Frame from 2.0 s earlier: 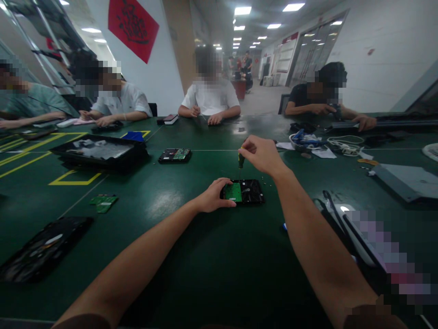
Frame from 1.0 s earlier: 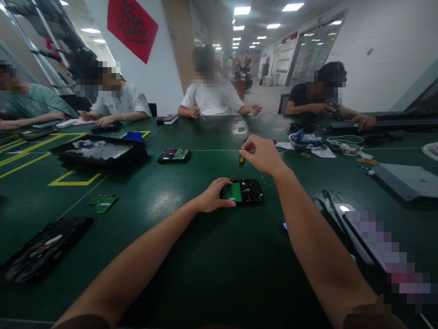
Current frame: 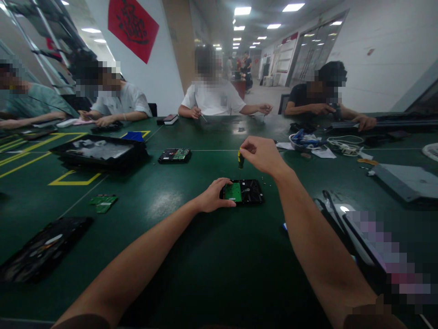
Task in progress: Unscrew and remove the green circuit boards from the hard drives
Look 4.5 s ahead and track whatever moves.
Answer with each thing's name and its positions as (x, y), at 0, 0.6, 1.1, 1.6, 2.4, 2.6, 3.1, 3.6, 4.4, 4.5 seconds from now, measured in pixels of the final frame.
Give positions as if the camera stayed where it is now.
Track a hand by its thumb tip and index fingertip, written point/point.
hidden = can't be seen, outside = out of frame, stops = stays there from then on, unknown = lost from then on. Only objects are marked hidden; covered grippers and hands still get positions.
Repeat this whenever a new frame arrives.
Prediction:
yellow and black screwdriver: (241, 163) (241, 163) (239, 166) (242, 165) (261, 172) (258, 172) (259, 173) stops
right hand: (241, 150)/(242, 151) (241, 151)/(242, 151) (235, 155)/(237, 154) (238, 156)/(240, 155) (259, 175)/(266, 158) (257, 177)/(263, 159) (259, 179)/(264, 160) stops

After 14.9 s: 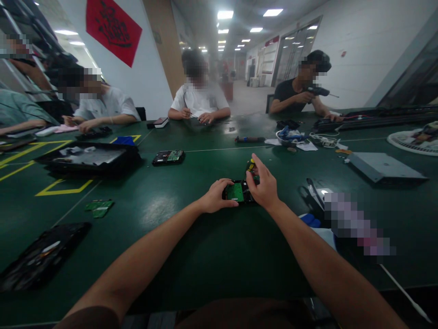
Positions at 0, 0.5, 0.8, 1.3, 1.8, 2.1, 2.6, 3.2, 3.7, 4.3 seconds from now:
yellow and black screwdriver: (250, 168) (250, 168) (249, 168) (249, 169) (249, 168) (249, 168) (249, 168) (259, 167) (284, 153) (265, 175)
right hand: (249, 174)/(253, 154) (248, 174)/(253, 155) (248, 174)/(252, 156) (248, 174)/(253, 156) (249, 174)/(252, 156) (249, 174)/(252, 156) (248, 174)/(253, 155) (254, 170)/(262, 154) (279, 152)/(285, 138) (262, 177)/(264, 178)

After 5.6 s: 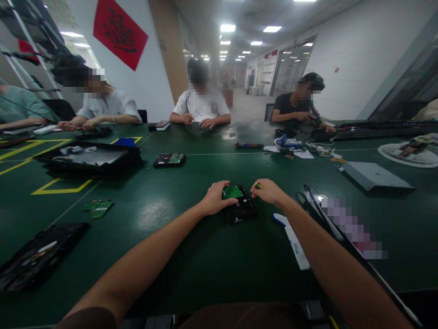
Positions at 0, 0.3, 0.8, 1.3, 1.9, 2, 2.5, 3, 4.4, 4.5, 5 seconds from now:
yellow and black screwdriver: (259, 186) (250, 183) (246, 189) (245, 190) (257, 178) (258, 177) (260, 175) (259, 175) (256, 175) (256, 174) (260, 169)
left hand: (237, 201)/(232, 182) (237, 203)/(235, 185) (234, 198)/(236, 189) (234, 198)/(236, 188) (234, 199)/(236, 189) (233, 199)/(236, 189) (233, 198)/(236, 190) (234, 199)/(237, 190) (233, 202)/(237, 193) stops
right hand: (252, 190)/(252, 194) (245, 183)/(245, 184) (240, 189)/(240, 190) (239, 190)/(239, 190) (254, 178)/(251, 169) (255, 178)/(252, 166) (254, 175)/(256, 163) (253, 175)/(254, 162) (252, 178)/(258, 159) (253, 177)/(259, 159) (257, 175)/(269, 155)

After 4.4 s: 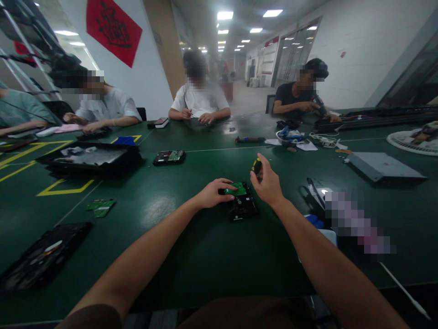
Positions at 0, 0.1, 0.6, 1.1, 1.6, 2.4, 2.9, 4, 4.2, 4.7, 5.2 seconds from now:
left hand: (233, 198)/(237, 189) (234, 198)/(239, 189) (238, 194)/(240, 188) (239, 193)/(241, 190) (238, 193)/(242, 189) (239, 192)/(241, 188) (239, 188)/(241, 188) stops
right hand: (252, 173)/(258, 153) (253, 172)/(259, 152) (257, 169)/(269, 148) (256, 170)/(266, 150) (254, 170)/(263, 151) (252, 171)/(261, 151) stops

